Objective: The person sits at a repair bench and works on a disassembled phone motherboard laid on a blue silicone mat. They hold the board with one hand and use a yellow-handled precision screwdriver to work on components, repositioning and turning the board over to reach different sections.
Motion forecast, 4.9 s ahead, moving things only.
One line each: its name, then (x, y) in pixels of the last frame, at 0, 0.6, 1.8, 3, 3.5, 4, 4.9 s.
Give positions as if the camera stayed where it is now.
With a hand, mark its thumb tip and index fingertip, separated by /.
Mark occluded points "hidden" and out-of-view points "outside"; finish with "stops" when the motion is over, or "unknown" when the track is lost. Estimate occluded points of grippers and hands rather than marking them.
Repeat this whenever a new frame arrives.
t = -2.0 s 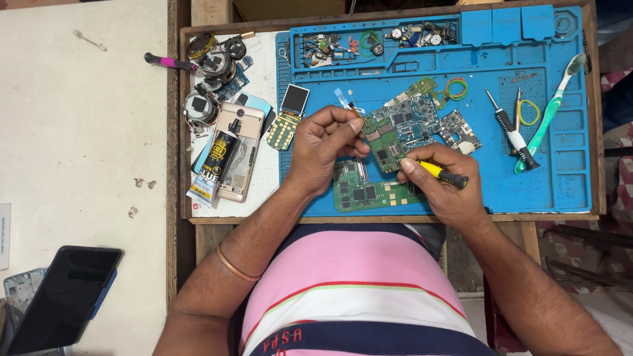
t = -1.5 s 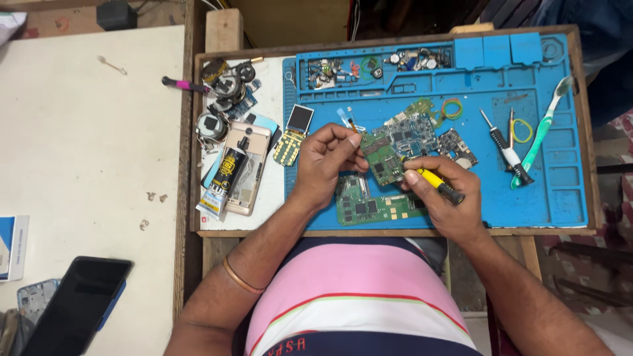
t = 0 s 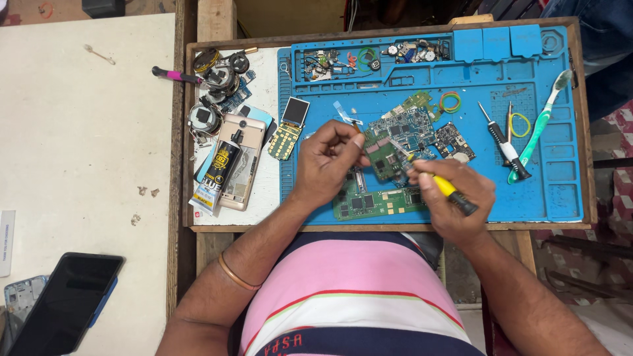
small green phone motherboard with flex cable: (380, 154) (370, 142) stops
yellow-handled precision screwdriver: (436, 179) (434, 183) (425, 191) (423, 193) (421, 194) (420, 193) (409, 195)
left hand: (358, 139)/(360, 141) (342, 126)/(346, 129) (345, 127)/(347, 129) (344, 127)/(345, 130) (343, 125)/(352, 121) (347, 126)/(354, 123) (360, 146)/(350, 105)
right hand: (423, 176)/(419, 163) (423, 180)/(421, 169) (410, 184)/(408, 174) (408, 186)/(406, 177) (408, 186)/(406, 177) (406, 187)/(404, 179) (398, 190)/(395, 179)

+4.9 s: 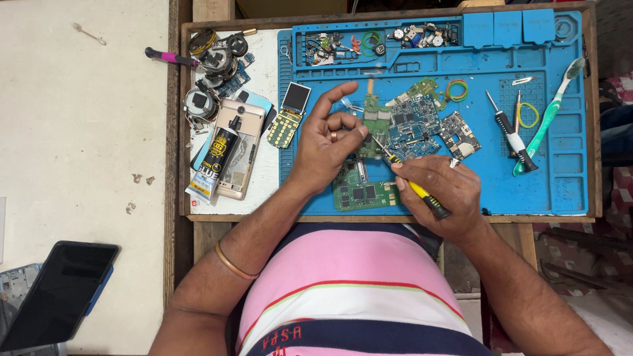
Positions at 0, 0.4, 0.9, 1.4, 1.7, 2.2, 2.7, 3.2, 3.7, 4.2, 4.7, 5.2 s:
yellow-handled precision screwdriver: (412, 184) (416, 181) (418, 184) (416, 186) (419, 183) (418, 183) (416, 183) (416, 184) (415, 185) (417, 189) (427, 178) (411, 188)
left hand: (364, 133)/(355, 90) (364, 135)/(357, 88) (367, 126)/(369, 123) (367, 129)/(368, 116) (368, 131)/(365, 116) (356, 115)/(359, 113) (353, 115)/(350, 100) (359, 118)/(356, 108) (357, 117)/(354, 108) (357, 117)/(354, 108) (355, 118)/(352, 110) (362, 122)/(357, 114)

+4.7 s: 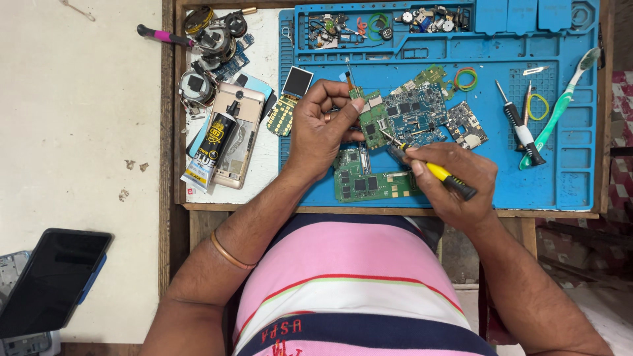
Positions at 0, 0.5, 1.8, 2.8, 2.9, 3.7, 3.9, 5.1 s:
small green phone motherboard with flex cable: (373, 119) (377, 121) (374, 119) (383, 125) (384, 126) (381, 123) (379, 124) (373, 121)
yellow-handled precision screwdriver: (430, 167) (414, 176) (425, 170) (429, 173) (434, 169) (439, 165) (439, 166) (424, 180)
left hand: (358, 103)/(354, 95) (365, 108)/(360, 100) (358, 103)/(354, 95) (375, 122)/(369, 111) (375, 124)/(370, 112) (371, 121)/(366, 110) (365, 117)/(362, 106) (355, 103)/(352, 96)
right hand: (416, 164)/(413, 152) (401, 172)/(400, 159) (411, 167)/(406, 154) (415, 167)/(411, 155) (418, 163)/(414, 153) (424, 160)/(419, 150) (425, 160)/(420, 150) (409, 171)/(408, 164)

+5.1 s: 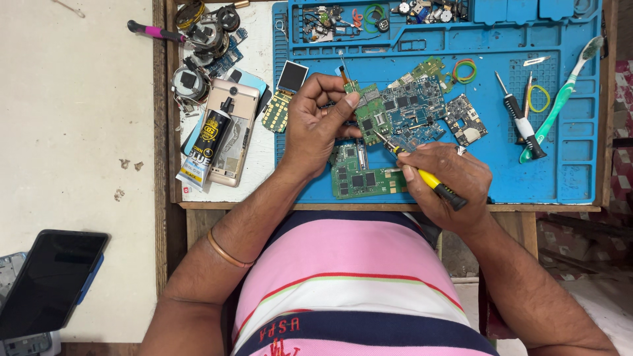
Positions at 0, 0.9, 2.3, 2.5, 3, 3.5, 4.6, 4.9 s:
left hand: (352, 97)/(349, 89) (357, 100)/(353, 91) (354, 98)/(348, 90) (355, 98)/(350, 90) (355, 98)/(350, 89) (356, 99)/(352, 92) (358, 103)/(353, 96) (367, 112)/(363, 102)

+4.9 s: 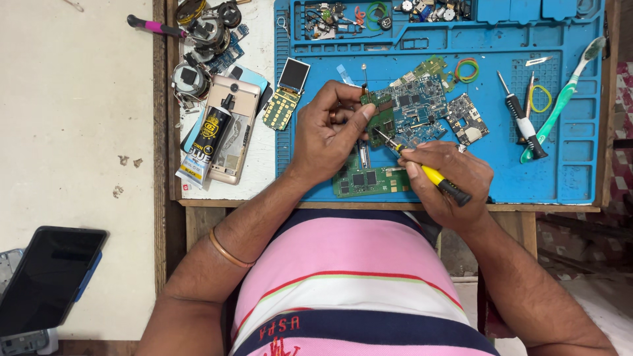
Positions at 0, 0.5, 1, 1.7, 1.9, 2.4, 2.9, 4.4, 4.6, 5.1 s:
left hand: (369, 111)/(364, 101) (371, 112)/(365, 102) (371, 113)/(364, 102) (365, 107)/(360, 98) (361, 103)/(356, 93) (358, 98)/(353, 90) (358, 97)/(353, 89) (360, 101)/(357, 92) (362, 100)/(357, 91) (354, 94)/(347, 86)

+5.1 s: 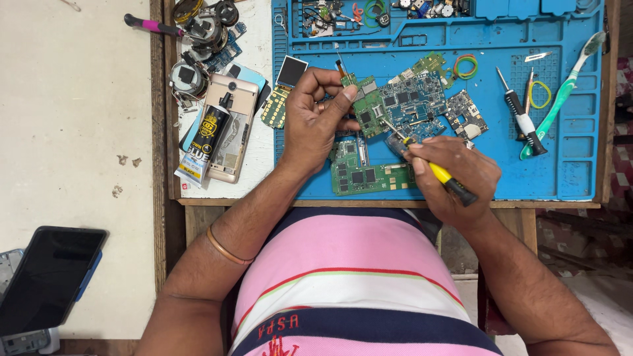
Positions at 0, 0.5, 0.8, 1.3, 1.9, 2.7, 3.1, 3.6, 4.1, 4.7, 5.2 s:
small green phone motherboard with flex cable: (367, 106) (382, 127) stops
yellow-handled precision screwdriver: (433, 167) (433, 151) (423, 152) (423, 151) (422, 153) (420, 155) stops
left hand: (351, 90)/(344, 82) (367, 106)/(364, 96) (371, 108)/(371, 97) (367, 102)/(371, 96) (362, 97)/(372, 97) stops
right hand: (417, 157)/(417, 147) (415, 149)/(422, 131) (393, 166)/(411, 133) (390, 166)/(407, 132) (391, 165)/(408, 133) (390, 166)/(408, 134) (390, 165)/(408, 134) (392, 165)/(409, 133) (390, 166)/(407, 137) stops

